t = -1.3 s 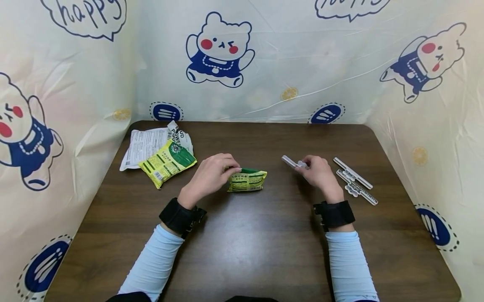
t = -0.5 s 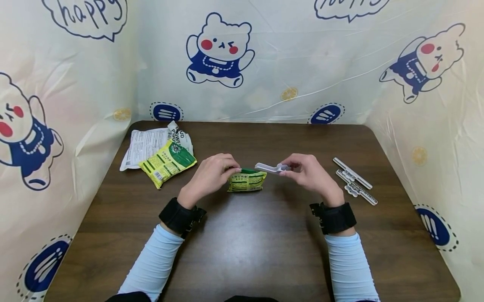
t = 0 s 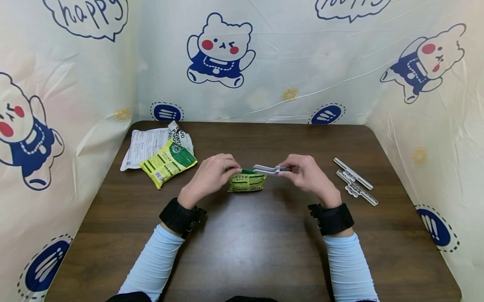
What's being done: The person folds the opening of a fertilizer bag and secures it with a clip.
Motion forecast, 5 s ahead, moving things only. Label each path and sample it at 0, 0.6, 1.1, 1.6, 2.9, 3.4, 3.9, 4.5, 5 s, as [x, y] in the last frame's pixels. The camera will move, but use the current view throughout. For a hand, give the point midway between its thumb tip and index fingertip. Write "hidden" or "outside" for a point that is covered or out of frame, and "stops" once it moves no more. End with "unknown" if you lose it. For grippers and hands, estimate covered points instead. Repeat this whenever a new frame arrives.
white bag clip: [275, 170] [273, 172] [271, 173] [271, 173] [268, 172] stops
right hand: [272, 173] [268, 175] [267, 176] [267, 176] [262, 173] stops

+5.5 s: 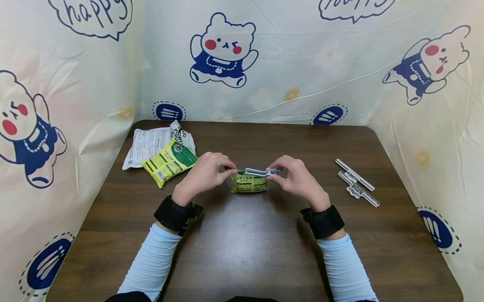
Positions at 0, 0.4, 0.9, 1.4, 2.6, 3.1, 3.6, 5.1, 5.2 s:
left hand: [229, 173] [231, 173] [231, 173] [228, 174] [228, 174] [229, 175] [229, 175] [230, 176] [232, 185]

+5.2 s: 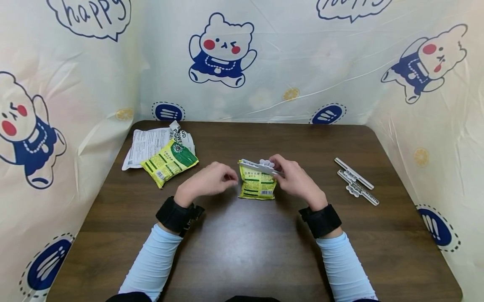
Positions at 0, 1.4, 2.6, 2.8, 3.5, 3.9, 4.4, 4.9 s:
yellow-green fertilizer bag: [257, 181] [259, 180] [263, 177] [266, 173] [269, 171] [269, 172] [275, 166] [284, 159]
white bag clip: [263, 167] [264, 165] [268, 162] [271, 160] [273, 159] [273, 158] [279, 154] [289, 149]
left hand: [231, 184] [243, 206] [233, 205] stops
right hand: [264, 170] [253, 178] [251, 188] [256, 186] [255, 187] [255, 188] [259, 182] [267, 177]

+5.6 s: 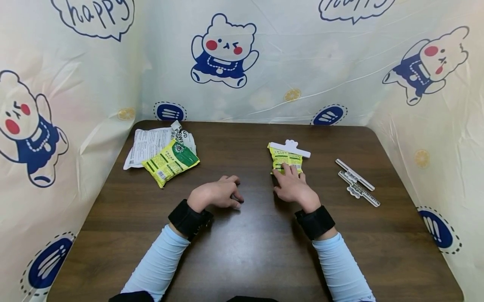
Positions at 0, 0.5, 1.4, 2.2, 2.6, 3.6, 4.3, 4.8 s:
yellow-green fertilizer bag: [286, 159] [290, 157] [299, 152] [302, 149] [303, 148] [307, 142] [309, 140] [310, 139]
white bag clip: [290, 148] [294, 146] [304, 142] [306, 139] [307, 138] [312, 132] [313, 130] [314, 129]
right hand: [267, 180] [268, 177] [277, 170] unknown

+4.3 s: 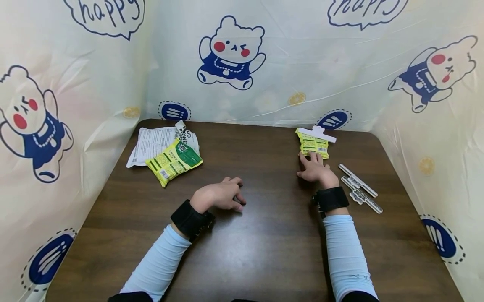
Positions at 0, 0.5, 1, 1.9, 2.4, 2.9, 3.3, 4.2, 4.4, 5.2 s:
yellow-green fertilizer bag: [174, 162] [174, 162] [174, 162] [175, 160] [187, 163] [209, 170] [213, 171] [230, 175] [236, 180] [248, 186]
left hand: [237, 207] [237, 206] [237, 206] [172, 160] [183, 166] [205, 171] [195, 166] [212, 174] [217, 174] [229, 175]
right hand: [292, 163] [290, 163] [278, 177] stops

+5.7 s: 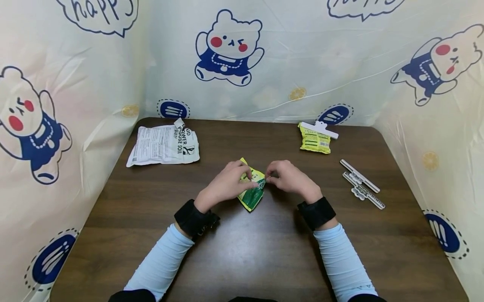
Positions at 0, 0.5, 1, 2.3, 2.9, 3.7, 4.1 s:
yellow-green fertilizer bag: [249, 184] [249, 177] [250, 170] [251, 172] [250, 172] [252, 176] [252, 176]
left hand: [247, 184] [247, 193] [234, 178] [233, 163] [237, 158] [244, 169] [243, 169]
right hand: [259, 180] [258, 174] [259, 166] [264, 162] [259, 169] stops

